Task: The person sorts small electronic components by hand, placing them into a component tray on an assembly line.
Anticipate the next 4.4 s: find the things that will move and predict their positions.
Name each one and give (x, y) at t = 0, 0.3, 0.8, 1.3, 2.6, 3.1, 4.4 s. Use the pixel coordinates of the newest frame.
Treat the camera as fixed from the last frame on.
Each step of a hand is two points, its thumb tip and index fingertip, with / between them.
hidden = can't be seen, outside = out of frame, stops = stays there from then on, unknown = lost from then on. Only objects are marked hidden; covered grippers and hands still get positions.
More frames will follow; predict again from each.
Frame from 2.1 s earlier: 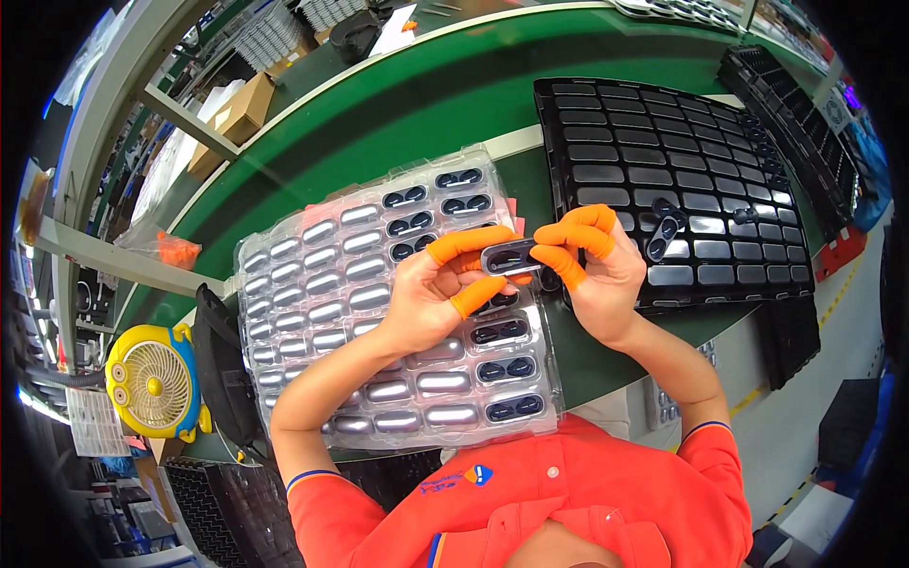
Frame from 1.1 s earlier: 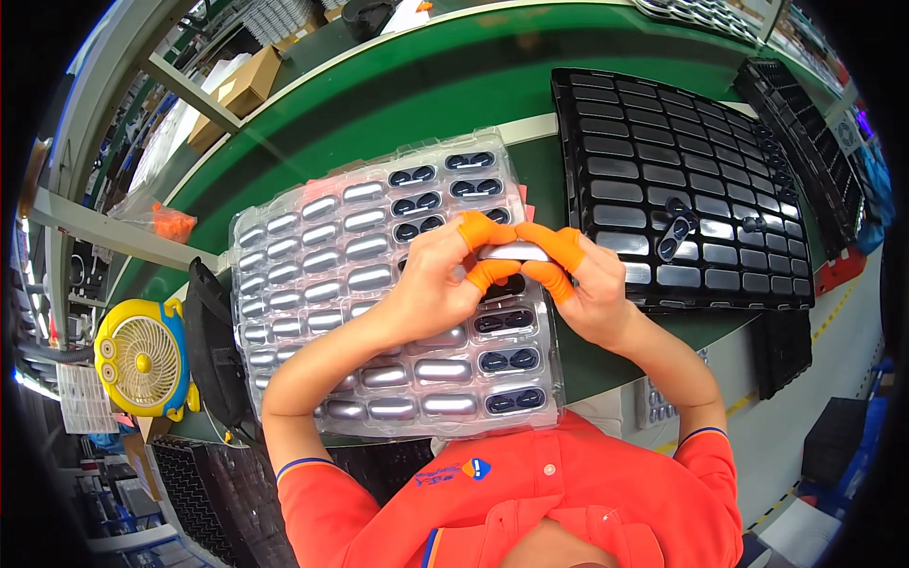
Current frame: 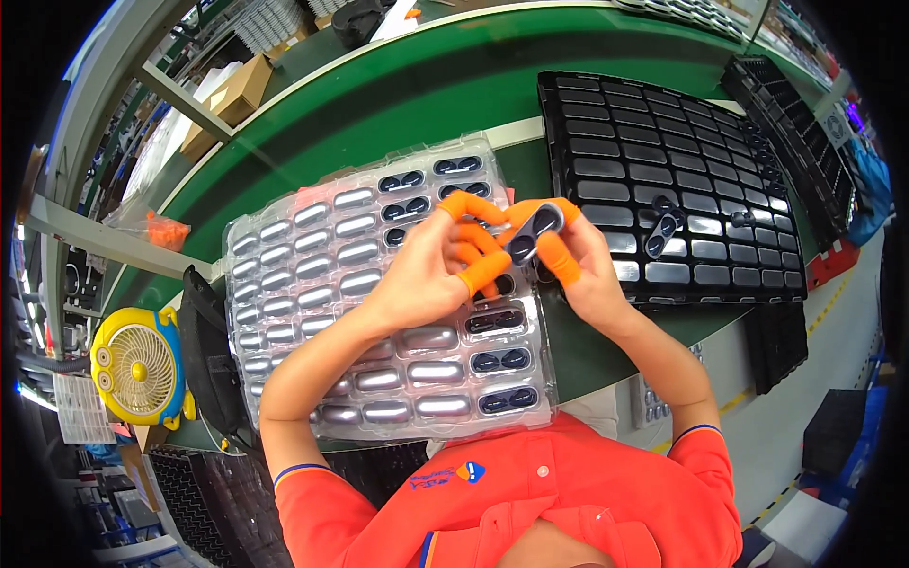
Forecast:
silver earbud case with black insert: (533, 233) (525, 281) (516, 252) (410, 286) (426, 299) stops
silver oval case shell: (429, 338) (429, 338) (429, 338) (429, 338) (521, 222) (502, 231) (528, 238)
black earbud case insert: (660, 236) (660, 236) (660, 236) (663, 238) (588, 175) (567, 204) (570, 211)
left hand: (496, 255)/(506, 232) (493, 260)/(503, 235) (506, 254)/(506, 208) (410, 305)/(413, 263) (497, 225)/(520, 195) (503, 259)/(518, 205) (510, 256)/(520, 212)
right hand: (534, 237)/(522, 208) (523, 261)/(500, 283) (523, 245)/(500, 235) (681, 242)/(667, 206) (569, 200)/(578, 156) (572, 198)/(575, 180) (570, 224)/(569, 190)

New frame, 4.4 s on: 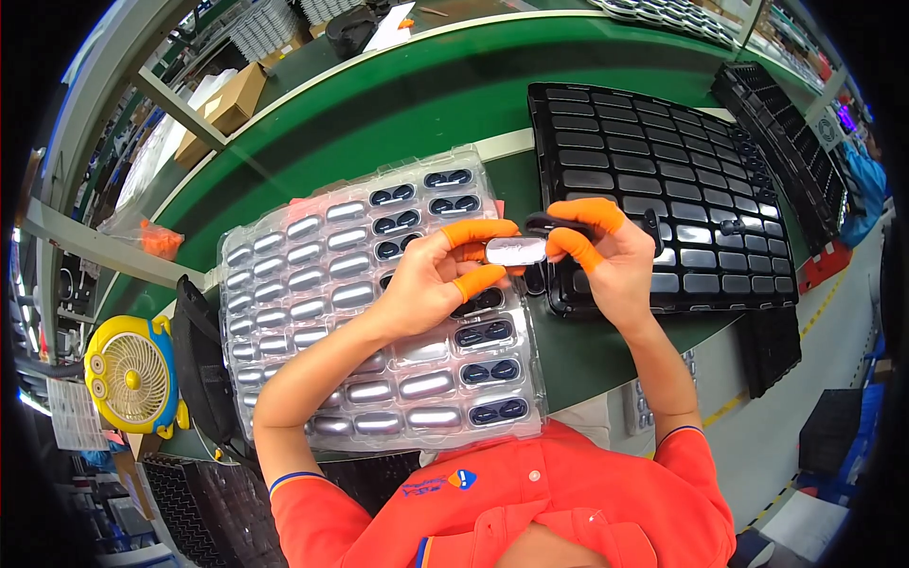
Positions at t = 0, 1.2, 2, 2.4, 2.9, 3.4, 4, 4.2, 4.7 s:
silver oval case shell: (516, 251) (515, 267) (500, 282) (524, 266) (529, 259) (520, 294) (525, 266) (466, 319) (425, 346)
black earbud case insert: (557, 224) (515, 263) (499, 278) (524, 259) (529, 255) (516, 294) (523, 264) (464, 318) (425, 345)
left hand: (498, 269)/(508, 226) (503, 280)/(513, 240) (506, 293)/(500, 267) (503, 261)/(511, 250) (506, 269)/(519, 239) (494, 269)/(498, 243) (497, 284)/(500, 234) (452, 345)/(458, 300) (422, 400)/(426, 368)
right hand: (557, 237)/(556, 204) (537, 262)/(537, 241) (520, 281)/(517, 258) (542, 250)/(542, 231) (545, 239)/(536, 219) (526, 295)/(500, 258) (529, 276)/(518, 226) (594, 257)/(604, 212) (658, 238)/(660, 220)

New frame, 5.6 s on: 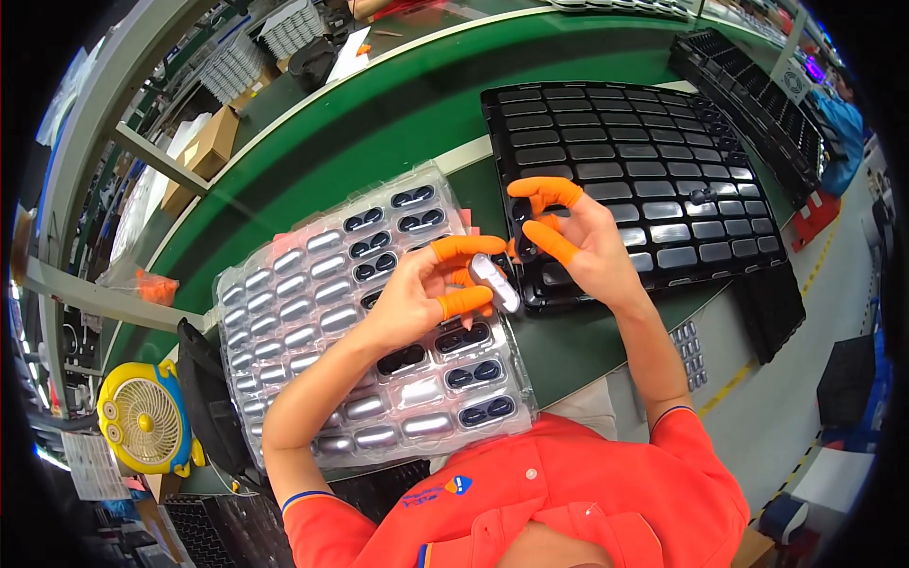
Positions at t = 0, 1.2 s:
silver oval case shell: (494, 281) (484, 264)
black earbud case insert: (523, 227) (491, 254)
left hand: (488, 291)/(500, 253) (476, 279)/(482, 235)
right hand: (531, 228)/(517, 190) (519, 257)/(512, 238)

